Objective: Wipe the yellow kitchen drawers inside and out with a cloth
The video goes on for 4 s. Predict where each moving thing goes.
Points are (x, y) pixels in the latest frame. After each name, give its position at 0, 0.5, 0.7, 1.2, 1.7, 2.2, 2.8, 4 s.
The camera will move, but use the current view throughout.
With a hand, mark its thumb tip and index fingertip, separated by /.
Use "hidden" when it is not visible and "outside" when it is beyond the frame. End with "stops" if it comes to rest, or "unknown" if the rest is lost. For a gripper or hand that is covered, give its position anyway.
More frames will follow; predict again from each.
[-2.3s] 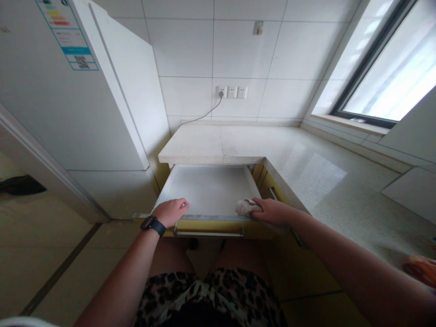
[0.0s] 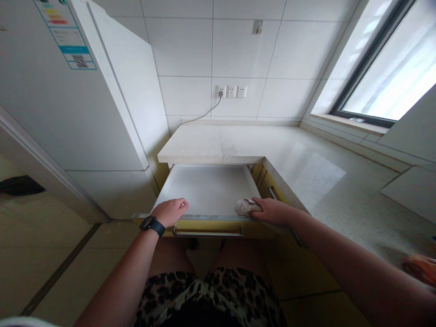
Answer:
beige patterned cleaning cloth: (245, 208) (245, 208) (245, 208) (245, 208) (245, 208) (239, 210) (238, 209) (175, 207)
left hand: (188, 204)/(187, 209) (188, 204)/(187, 209) (188, 204)/(187, 209) (188, 204)/(187, 209) (188, 204)/(187, 209) (188, 204)/(187, 209) (188, 204)/(187, 209) (159, 199)/(159, 202)
right hand: (252, 214)/(252, 207) (252, 214)/(252, 208) (252, 214)/(251, 206) (252, 214)/(252, 207) (251, 214)/(251, 207) (246, 218)/(244, 207) (245, 217)/(243, 207) (178, 214)/(185, 206)

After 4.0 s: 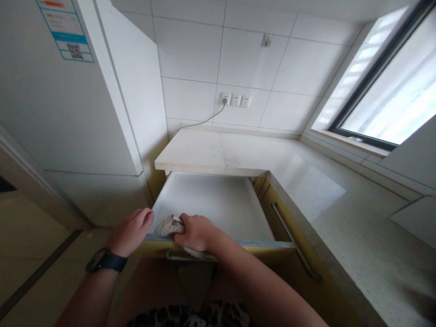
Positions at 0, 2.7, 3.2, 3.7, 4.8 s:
beige patterned cleaning cloth: (172, 227) (201, 245) (262, 245) (203, 245) (260, 241)
left hand: (152, 215)/(153, 218) (139, 245)/(145, 237) (139, 246)/(145, 241) stops
right hand: (175, 237)/(183, 226) (201, 262)/(191, 251) (266, 270)/(252, 253) (194, 268)/(187, 253) (265, 261)/(254, 245)

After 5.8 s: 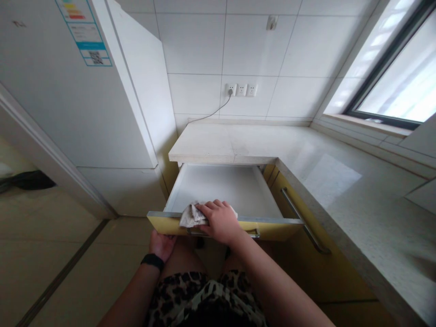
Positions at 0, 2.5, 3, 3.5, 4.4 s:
beige patterned cleaning cloth: (201, 215) (193, 199) (197, 191) (212, 193) (245, 183)
right hand: (198, 229)/(198, 208) (199, 211)/(188, 204) (209, 198)/(200, 191) (273, 175)/(268, 174) (269, 187)/(259, 188)

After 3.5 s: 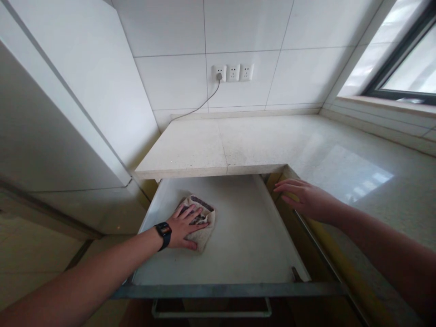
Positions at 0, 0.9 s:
beige patterned cleaning cloth: (198, 221) (242, 201)
left hand: (197, 250)/(208, 224) (258, 221)/(256, 201)
right hand: (283, 198)/(273, 194) (276, 212)/(261, 212)

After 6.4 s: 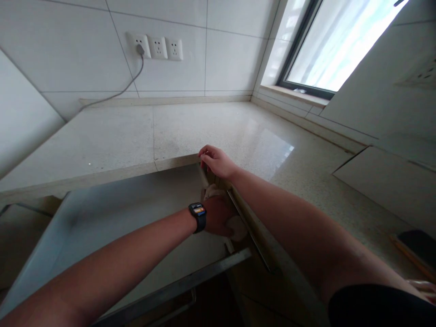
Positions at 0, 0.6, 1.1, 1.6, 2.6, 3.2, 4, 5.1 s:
beige patterned cleaning cloth: (225, 209) (219, 188) (225, 211) (177, 215) (15, 293) outside (3, 285) outside
left hand: (232, 232)/(238, 218) (217, 192)/(223, 181) (232, 233)/(237, 217) (163, 192)/(177, 199) unknown
right hand: (201, 157)/(199, 157) (200, 158)/(197, 160) (199, 160)/(197, 163) (189, 169)/(189, 174) (20, 257)/(42, 234) outside outside outside

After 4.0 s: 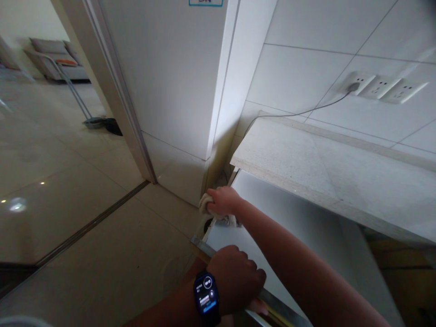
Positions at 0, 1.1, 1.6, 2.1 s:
beige patterned cleaning cloth: (215, 209) (204, 247) (293, 316) (223, 253)
left hand: (276, 322)/(251, 284) outside outside outside
right hand: (208, 205)/(211, 198) (220, 271)/(198, 241) outside/(290, 315) (227, 292)/(221, 247)

